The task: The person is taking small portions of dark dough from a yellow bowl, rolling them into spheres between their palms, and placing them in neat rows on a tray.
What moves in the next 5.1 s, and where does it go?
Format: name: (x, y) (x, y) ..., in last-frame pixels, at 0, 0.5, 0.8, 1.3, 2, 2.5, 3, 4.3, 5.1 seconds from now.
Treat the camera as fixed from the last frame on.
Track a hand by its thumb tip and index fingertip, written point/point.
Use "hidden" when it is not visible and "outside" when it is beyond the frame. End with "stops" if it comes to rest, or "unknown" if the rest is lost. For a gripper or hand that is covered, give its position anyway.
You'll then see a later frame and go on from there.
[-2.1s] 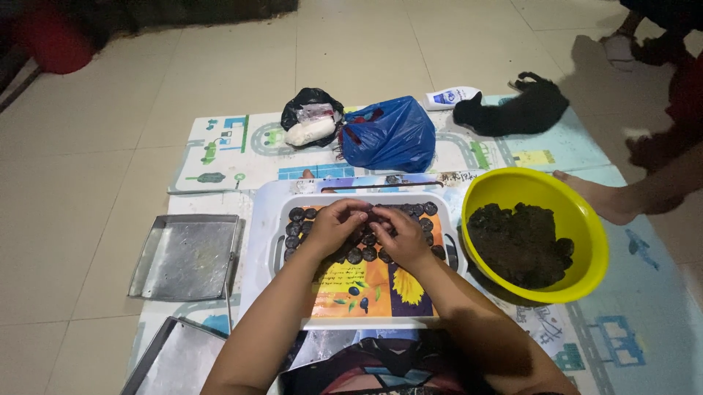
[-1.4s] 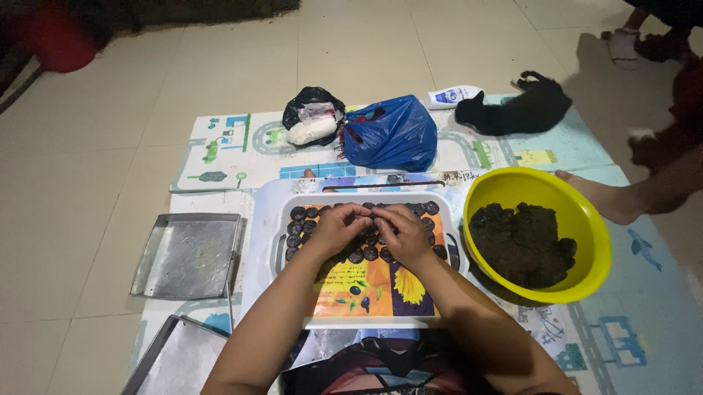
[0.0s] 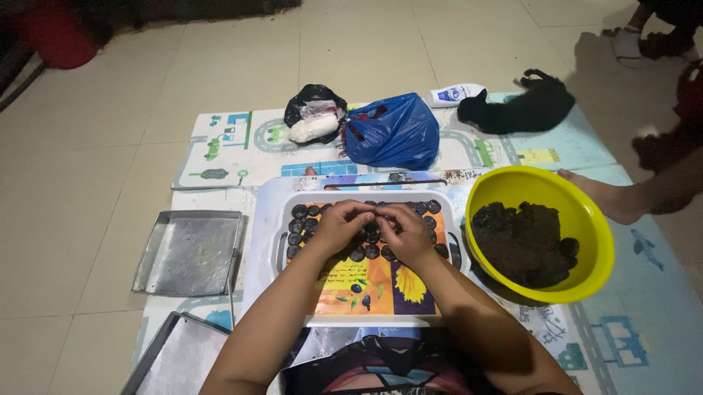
small dark dough ball: (375, 215) (376, 215) (376, 217) (376, 216) (376, 215) (374, 216) (378, 213) (429, 261) (442, 262)
left hand: (371, 218)/(374, 210) (370, 216)/(373, 208) (371, 220)/(374, 210) (373, 218)/(377, 213) (371, 219)/(372, 211) (371, 219)/(373, 212) (372, 219)/(374, 213) (362, 226)/(365, 212) (377, 235)/(373, 202)
right hand: (379, 219)/(378, 210) (377, 220)/(376, 208) (380, 219)/(377, 211) (383, 218)/(378, 211) (382, 217)/(378, 207) (380, 220)/(375, 210) (380, 220)/(375, 202) (387, 293)/(387, 263) (509, 263)/(507, 212)

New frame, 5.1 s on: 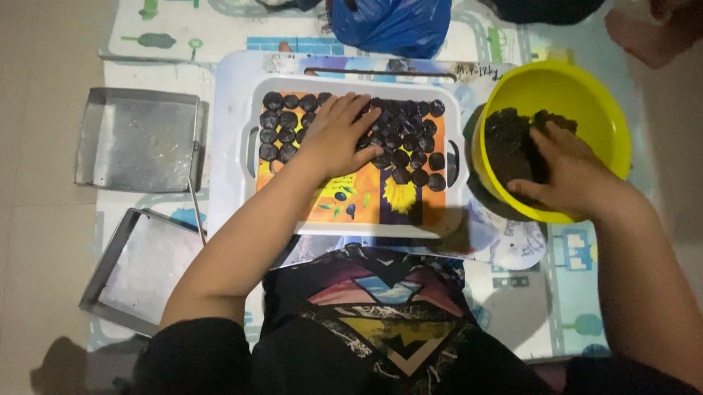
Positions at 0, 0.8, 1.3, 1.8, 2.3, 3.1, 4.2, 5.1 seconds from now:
right hand: (520, 191)/(532, 133) (539, 203)/(545, 131) (547, 200)/(560, 154) (551, 197)/(563, 176) (568, 202)/(569, 180) (557, 188)/(572, 141) (556, 191)/(546, 176) (582, 177)/(577, 169)

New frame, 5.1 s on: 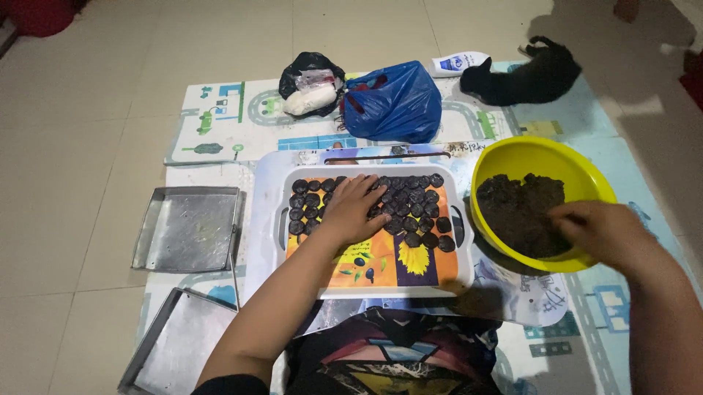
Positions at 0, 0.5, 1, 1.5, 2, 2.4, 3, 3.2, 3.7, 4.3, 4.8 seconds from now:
left hand: (386, 218)/(382, 188) (388, 218)/(385, 187) (389, 217)/(385, 188) (370, 184)/(383, 169) (351, 179)/(407, 182) (333, 175)/(392, 156) (375, 180)/(424, 181) (336, 178)/(390, 166) (389, 180)/(429, 174) (355, 174)/(407, 171) (334, 178)/(388, 167)
right hand: (565, 227)/(561, 221) (664, 215)/(660, 205) (682, 239)/(688, 226) (414, 210)/(406, 236) (344, 259)/(345, 194) (328, 299)/(320, 204) (315, 268)/(311, 179) (344, 221)/(348, 155) (334, 276)/(314, 182) (330, 235)/(341, 152) (342, 268)/(325, 200)

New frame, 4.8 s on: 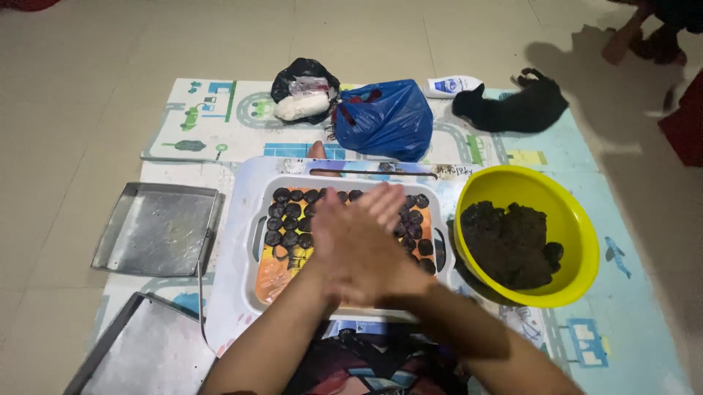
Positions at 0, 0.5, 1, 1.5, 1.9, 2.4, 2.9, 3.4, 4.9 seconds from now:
small dark dough ball: hidden hidden hidden hidden (384, 220) (381, 217) (381, 220) (381, 221) (377, 204)
left hand: (329, 191)/(384, 185) (347, 205)/(395, 200) (289, 186)/(362, 177) (379, 215)/(381, 203) (375, 210)/(379, 205) (372, 208)/(374, 204) (370, 207)/(372, 206) (370, 208)/(372, 208) (367, 204)/(371, 195)
right hand: (330, 287)/(319, 215) (336, 252)/(336, 180) (338, 259)/(322, 212) (371, 220)/(373, 187) (372, 216)/(368, 194) (370, 216)/(370, 193) (368, 217)/(367, 197) (367, 221)/(366, 196) (376, 213)/(373, 193)

